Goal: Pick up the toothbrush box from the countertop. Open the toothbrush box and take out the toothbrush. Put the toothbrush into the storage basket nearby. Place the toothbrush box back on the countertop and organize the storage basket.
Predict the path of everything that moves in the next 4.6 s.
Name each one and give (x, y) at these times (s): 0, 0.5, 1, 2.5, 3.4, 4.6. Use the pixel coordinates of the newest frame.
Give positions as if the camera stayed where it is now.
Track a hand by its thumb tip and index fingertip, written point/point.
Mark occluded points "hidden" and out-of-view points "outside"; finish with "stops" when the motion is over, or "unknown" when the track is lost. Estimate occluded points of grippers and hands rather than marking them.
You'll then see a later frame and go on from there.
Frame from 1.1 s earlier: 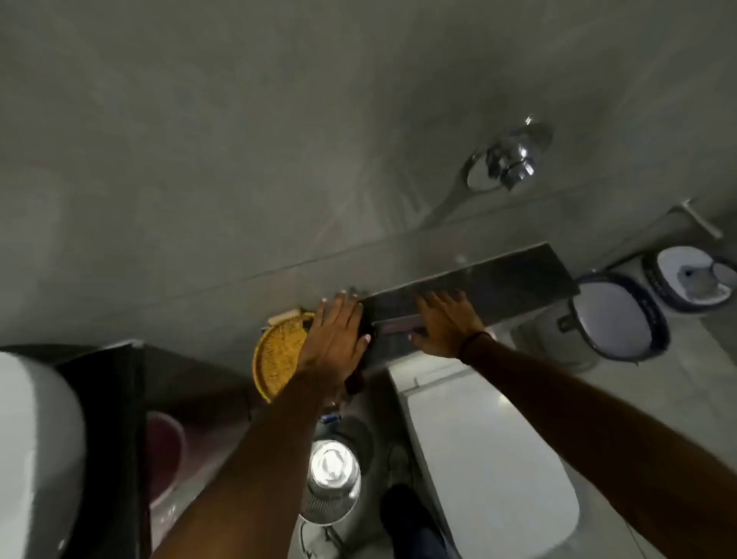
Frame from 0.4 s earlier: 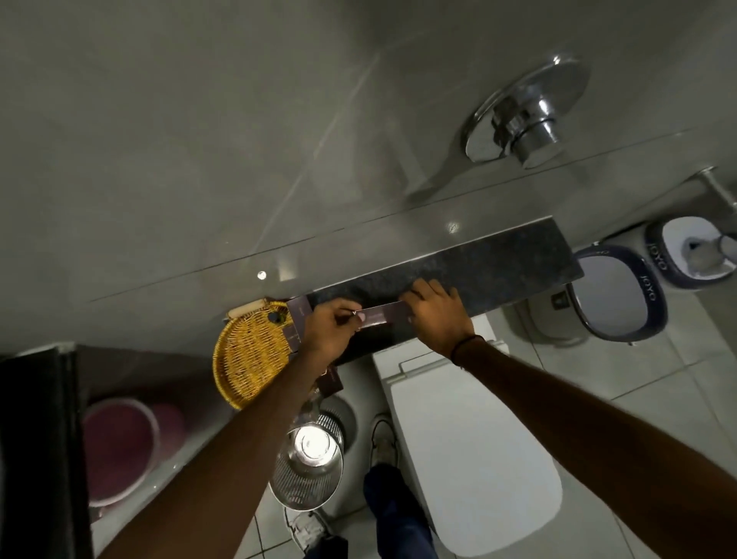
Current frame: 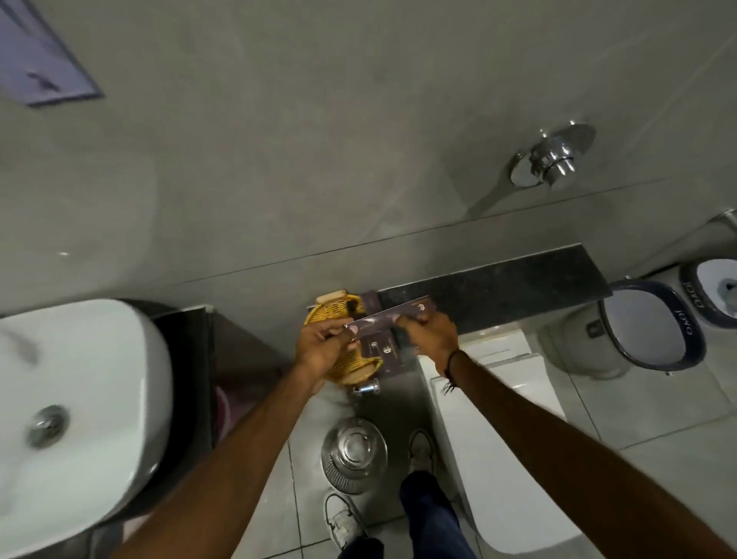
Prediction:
long brown toothbrush box: (389, 317) (328, 314) (275, 281) (358, 451) stops
white toothbrush: hidden hidden hidden (283, 372) (336, 333) (344, 333)
small toothpaste tube: hidden hidden hidden (251, 396) (305, 347) (322, 331)
left hand: (355, 332)/(355, 323) (289, 354)/(296, 338) (251, 317)/(277, 320) (218, 367)/(233, 390) (302, 343)/(303, 349) (311, 329)/(307, 331)
right hand: (394, 319)/(403, 325) (320, 311)/(325, 314) (253, 302)/(278, 285) (309, 403)/(324, 371) (345, 345)/(355, 343) (350, 332)/(352, 333)

